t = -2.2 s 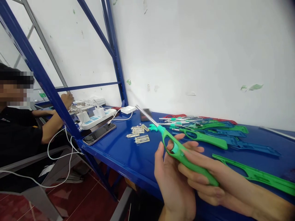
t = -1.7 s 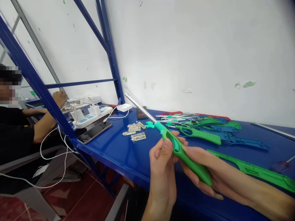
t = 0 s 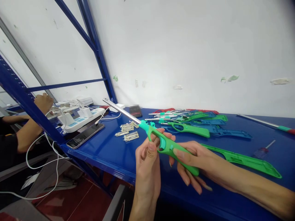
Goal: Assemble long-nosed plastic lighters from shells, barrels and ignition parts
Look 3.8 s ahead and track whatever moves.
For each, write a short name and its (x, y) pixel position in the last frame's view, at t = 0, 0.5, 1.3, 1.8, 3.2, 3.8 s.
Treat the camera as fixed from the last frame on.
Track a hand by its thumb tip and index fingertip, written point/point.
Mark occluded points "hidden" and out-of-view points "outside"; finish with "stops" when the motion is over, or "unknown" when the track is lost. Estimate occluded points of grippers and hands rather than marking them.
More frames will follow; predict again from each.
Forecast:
green long-nosed lighter: (164, 144) (157, 140) (155, 143) (162, 143) (160, 140) (161, 140)
left hand: (154, 136)/(163, 133) (146, 134)/(156, 129) (153, 130)/(154, 136) (156, 126)/(153, 128) (164, 132)/(159, 139) (160, 133)/(161, 136)

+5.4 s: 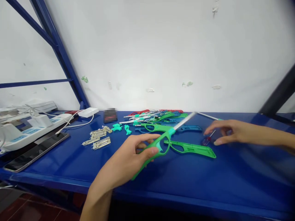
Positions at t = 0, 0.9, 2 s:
green long-nosed lighter: (158, 146) (170, 167) (165, 169)
small screwdriver with clear purple handle: (208, 138) (209, 138) (125, 159)
left hand: (162, 147)/(161, 138) (148, 180)/(150, 159) (153, 181)/(152, 170)
right hand: (207, 135)/(206, 133) (212, 130)/(207, 121) (137, 149)/(125, 151)

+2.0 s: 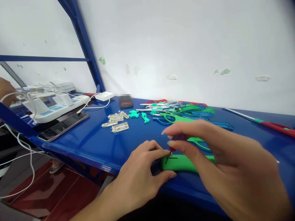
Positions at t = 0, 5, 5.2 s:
green long-nosed lighter: (191, 163) (202, 158) (201, 160)
small screwdriver with clear purple handle: (173, 147) (278, 145) (278, 145)
left hand: (176, 172)/(175, 161) (220, 208)/(235, 206) (227, 217)/(244, 219)
right hand: (174, 137)/(161, 138) (243, 194)/(204, 176) (231, 188)/(205, 179)

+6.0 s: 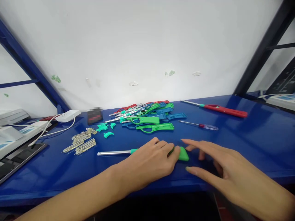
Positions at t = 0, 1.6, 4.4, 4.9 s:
green long-nosed lighter: (154, 153) (156, 152) (169, 160) (166, 153)
left hand: (165, 156)/(176, 150) (172, 158)/(179, 147) (134, 160)/(136, 161) (170, 167)/(168, 143)
right hand: (186, 164)/(181, 142) (182, 157)/(180, 148) (183, 164)/(173, 151) (182, 159)/(175, 144)

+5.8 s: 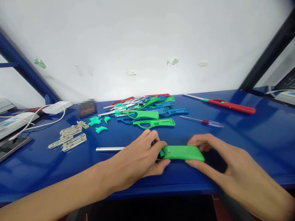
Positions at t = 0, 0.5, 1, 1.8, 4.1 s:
green long-nosed lighter: (166, 152) (166, 150) (167, 150) (167, 150) (169, 159)
left hand: (169, 158)/(167, 150) (156, 160)/(156, 159) (159, 154)/(156, 157) (158, 154)/(159, 158) (147, 162)/(165, 154)
right hand: (187, 155)/(188, 147) (186, 156)/(188, 144) (185, 155)/(187, 146) (187, 157)/(184, 141) (194, 175)/(188, 160)

